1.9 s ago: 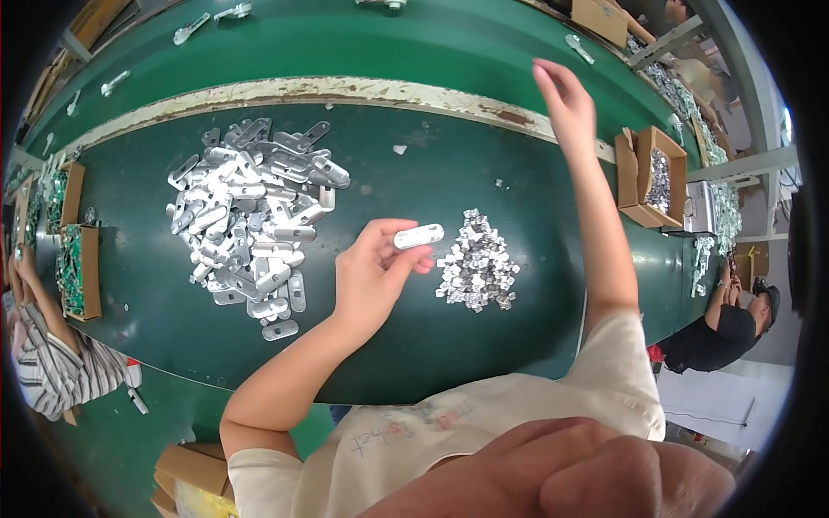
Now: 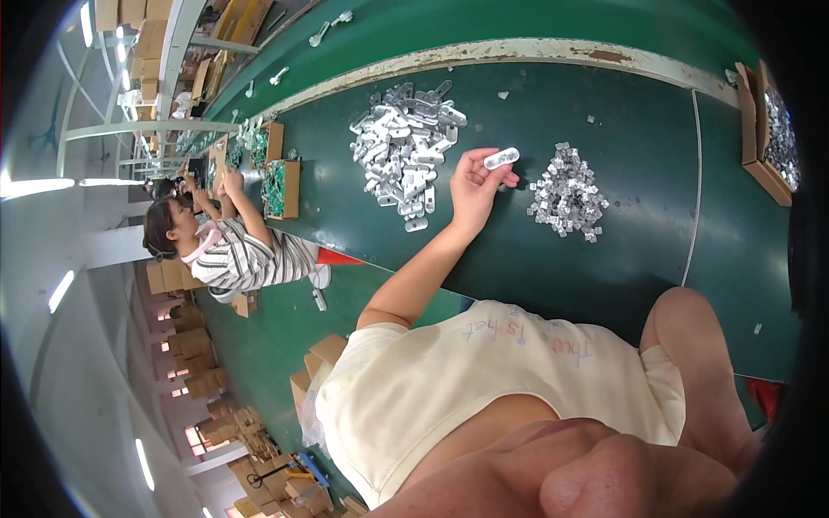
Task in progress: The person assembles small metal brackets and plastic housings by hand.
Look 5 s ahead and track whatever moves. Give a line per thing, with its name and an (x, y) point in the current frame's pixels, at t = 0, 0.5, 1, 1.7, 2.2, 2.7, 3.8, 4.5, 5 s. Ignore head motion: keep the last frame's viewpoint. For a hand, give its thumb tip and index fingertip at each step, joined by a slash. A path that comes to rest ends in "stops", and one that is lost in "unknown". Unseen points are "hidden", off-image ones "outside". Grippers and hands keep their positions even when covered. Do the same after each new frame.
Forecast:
pale green plastic housing: outside outside (730, 66) (595, 29) (443, 160) (438, 164) hidden hidden hidden
left hand: (503, 167)/(494, 151) (507, 174)/(498, 157) (515, 176)/(507, 159) (505, 181)/(501, 161) (508, 182)/(506, 150) (510, 189)/(509, 154) (490, 174)/(481, 165) (469, 165)/(468, 151) (497, 186)/(491, 157)

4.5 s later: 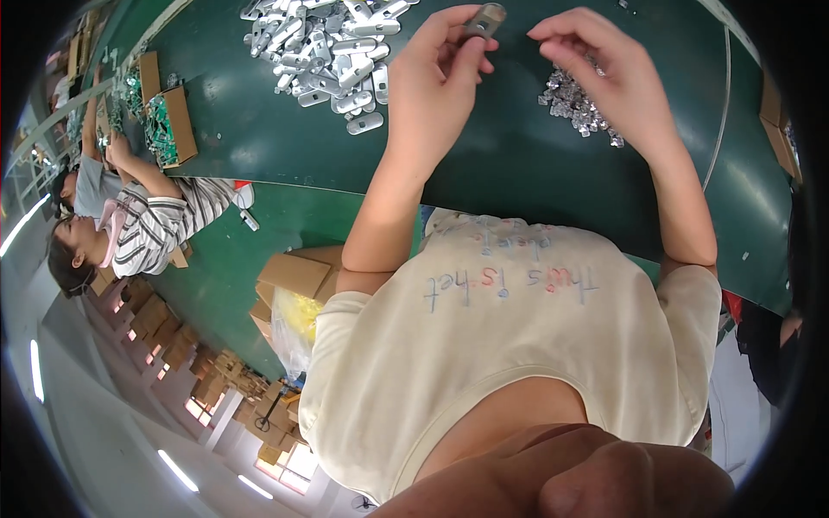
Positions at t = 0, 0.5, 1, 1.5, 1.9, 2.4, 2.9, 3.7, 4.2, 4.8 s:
silver oval plate: (482, 25) (565, 56) (556, 47) (555, 22) (537, 2) outside (540, 1) (545, 11) stops
left hand: (480, 38)/(476, 16) (555, 80)/(544, 34) (552, 66)/(552, 27) (551, 31)/(552, 10) (540, 12)/outside (534, 2)/outside (544, 15)/outside (552, 27)/(549, 1) unknown
right hand: (557, 55)/(550, 35) (646, 101)/(670, 94) (596, 47)/(575, 25) outside outside outside outside stops

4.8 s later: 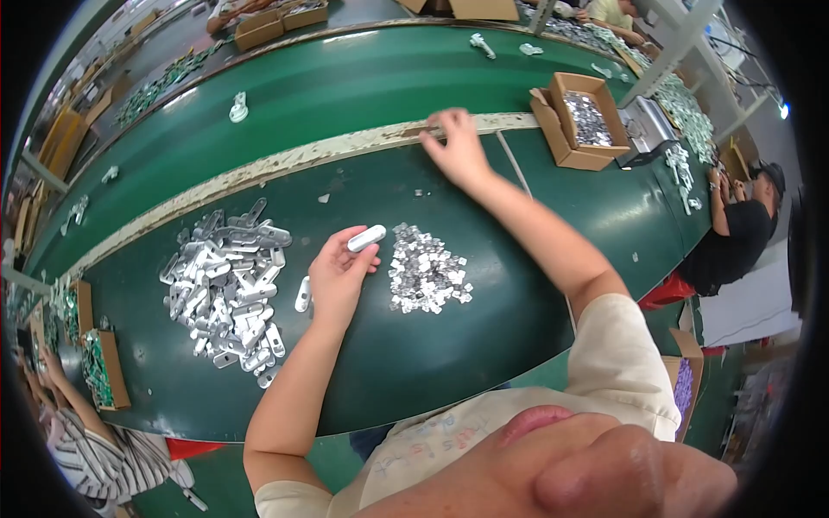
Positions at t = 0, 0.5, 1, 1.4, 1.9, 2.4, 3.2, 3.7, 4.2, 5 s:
silver oval plate: (367, 237) (374, 241) (377, 240) (373, 236) (402, 258) hidden hidden hidden hidden hidden
silver oval plate: (321, 283) (321, 283) (321, 283) (321, 283) (321, 283) (321, 283) (321, 283) (328, 278) (335, 273) (372, 247)
pale green plastic housing: (482, 45) (482, 45) (456, 75) (451, 168) (452, 227) (431, 266) (427, 271) (391, 173) hidden hidden
left hand: (374, 247)/(365, 228) (381, 253)/(370, 232) (382, 251)/(373, 233) (381, 246)/(372, 227) (406, 273)/(400, 245) (415, 288)/(411, 255) (396, 279)/(389, 251) (350, 219)/(322, 195) (338, 278)/(325, 266) (376, 251)/(369, 237)
right hand: (426, 133)/(434, 118) (460, 63)/(475, 52) (462, 57)/(458, 54) (452, 172)/(456, 139) (459, 240)/(446, 212) (447, 273)/(431, 248) (437, 278)/(431, 259) (399, 160)/(387, 156) (378, 159)/(378, 158) (421, 217)/(413, 211)

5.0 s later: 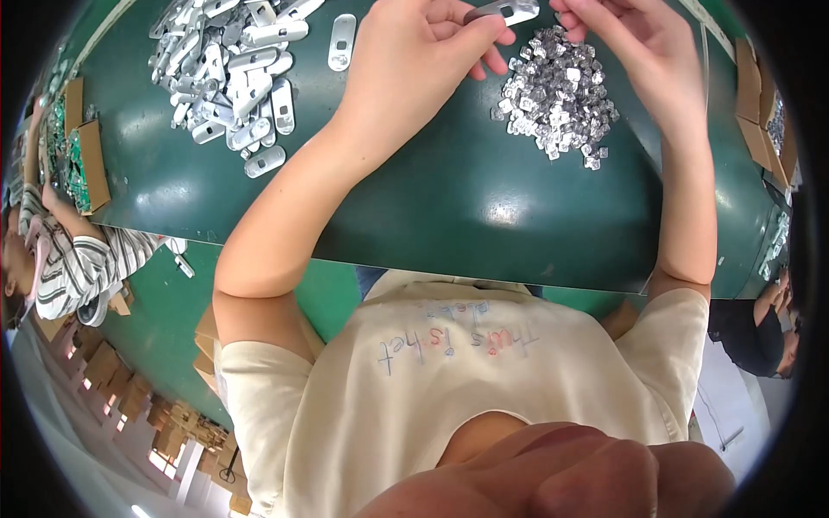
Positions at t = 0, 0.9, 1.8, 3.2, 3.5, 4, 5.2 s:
silver oval plate: (503, 12) (513, 40) outside outside outside hidden (521, 14)
left hand: (497, 23)/outside (515, 51)/(517, 17) (472, 9)/outside (470, 21)/outside outside outside (537, 42)/outside
right hand: (627, 22)/(621, 4) (606, 75)/(610, 34) outside unknown

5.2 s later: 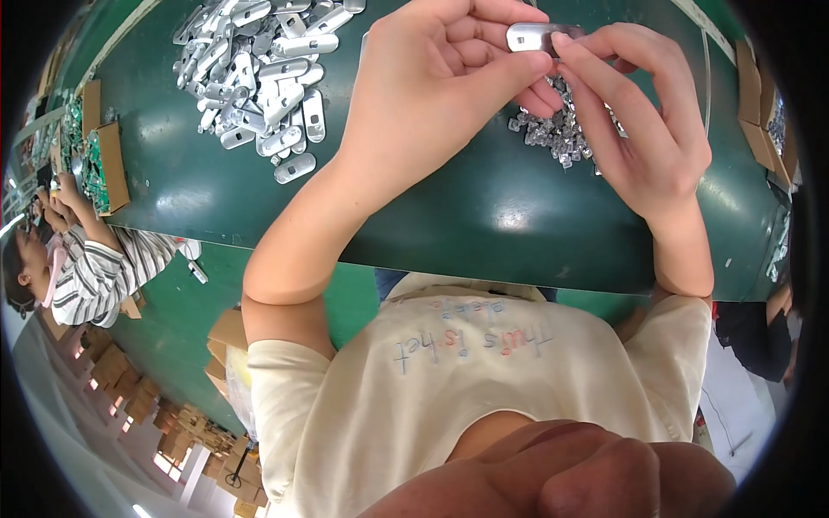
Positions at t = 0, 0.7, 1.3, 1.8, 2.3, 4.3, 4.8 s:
silver oval plate: (359, 57) (359, 57) (359, 57) (359, 57) (359, 57) (373, 78) (482, 19)
pale green plastic housing: hidden hidden outside (655, 40) (580, 76) hidden hidden
left hand: (557, 62)/(564, 6) (536, 56)/(532, 10) outside (543, 68)/(542, 23) (560, 96)/(594, 41) (394, 40)/(377, 35) outside
right hand: (584, 68)/(563, 37) (574, 72)/(575, 18) outside (680, 75)/(642, 8) (598, 96)/(605, 47) outside (534, 68)/(536, 52)

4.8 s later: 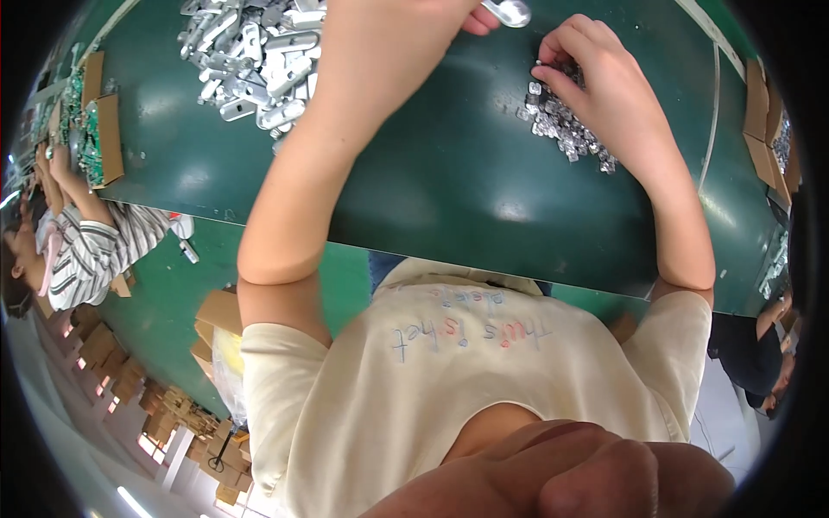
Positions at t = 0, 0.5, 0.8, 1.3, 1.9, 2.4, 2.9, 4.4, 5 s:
silver oval plate: (505, 10) (546, 20) (565, 44) (551, 17) outside (544, 23) hidden hidden hidden
pale green plastic housing: hidden hidden hidden hidden hidden (615, 11) (604, 58) hidden hidden
small silver square button: (538, 67) (591, 30) (574, 46) hidden hidden hidden hidden hidden hidden
left hand: outside (530, 20)/(531, 12) (555, 46)/(561, 26) (546, 44)/(547, 15) (513, 23)/outside (554, 54)/(549, 25) (577, 79)/(571, 33) (355, 22)/(353, 3) (517, 10)/(511, 9)
right hand: (545, 64)/(549, 49) (598, 37)/(596, 24) (579, 66)/(585, 23) (578, 44)/(569, 9) unknown

